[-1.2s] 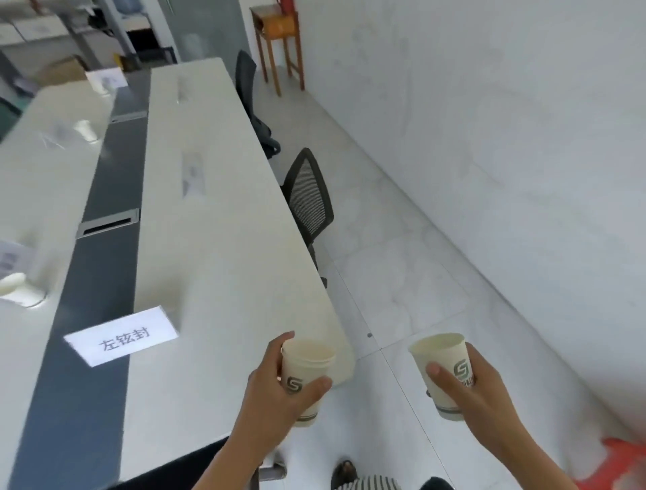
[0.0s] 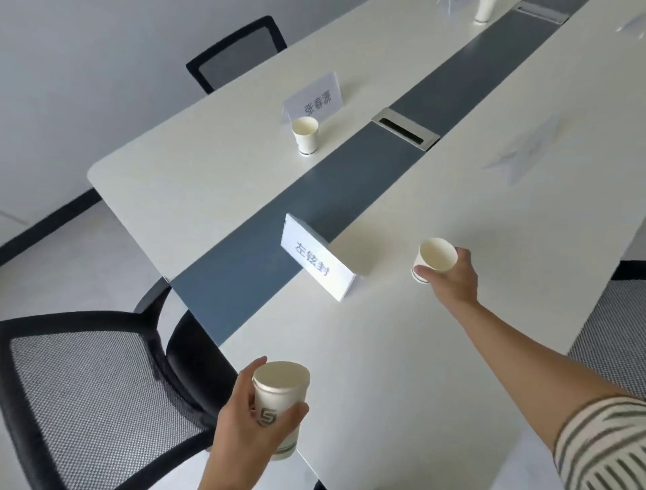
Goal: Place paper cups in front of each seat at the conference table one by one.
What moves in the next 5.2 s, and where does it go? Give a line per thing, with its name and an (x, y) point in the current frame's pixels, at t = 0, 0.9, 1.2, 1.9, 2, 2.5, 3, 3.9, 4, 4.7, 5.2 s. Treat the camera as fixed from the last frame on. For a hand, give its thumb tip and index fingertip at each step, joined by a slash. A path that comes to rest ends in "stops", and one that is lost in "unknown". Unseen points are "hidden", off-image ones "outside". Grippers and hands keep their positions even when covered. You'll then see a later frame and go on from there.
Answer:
white paper cup with green logo: (434, 260) (418, 263) stops
white paper cup with green logo: (281, 382) (419, 387) outside outside outside outside outside outside outside (567, 74) (558, 87)
white paper cup with green logo: (278, 412) (406, 408) outside outside outside outside outside outside outside outside (630, 89)
left hand: (309, 418)/(274, 360) (434, 433)/(413, 362) outside outside outside outside outside outside outside outside (643, 83)/(602, 81)
right hand: (416, 268)/(445, 252) (491, 370)/(491, 363) outside outside outside outside outside outside outside (570, 86)/(557, 71) (563, 101)/(549, 82)

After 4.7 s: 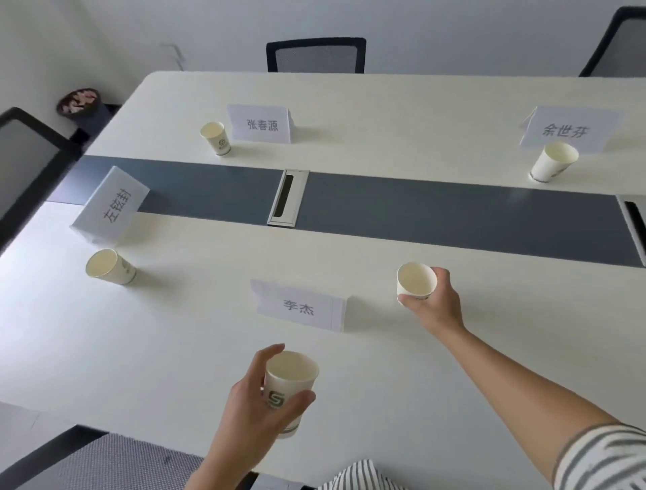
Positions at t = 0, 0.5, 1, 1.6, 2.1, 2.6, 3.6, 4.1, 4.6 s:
white paper cup with green logo: (287, 391) (315, 329) (374, 387) outside outside hidden hidden hidden outside
left hand: (311, 400)/(291, 352) (335, 341)/(321, 296) (396, 409)/(392, 346) outside outside unknown
right hand: (400, 297)/(425, 273) (396, 308)/(426, 280) (468, 384)/(469, 377) outside outside unknown

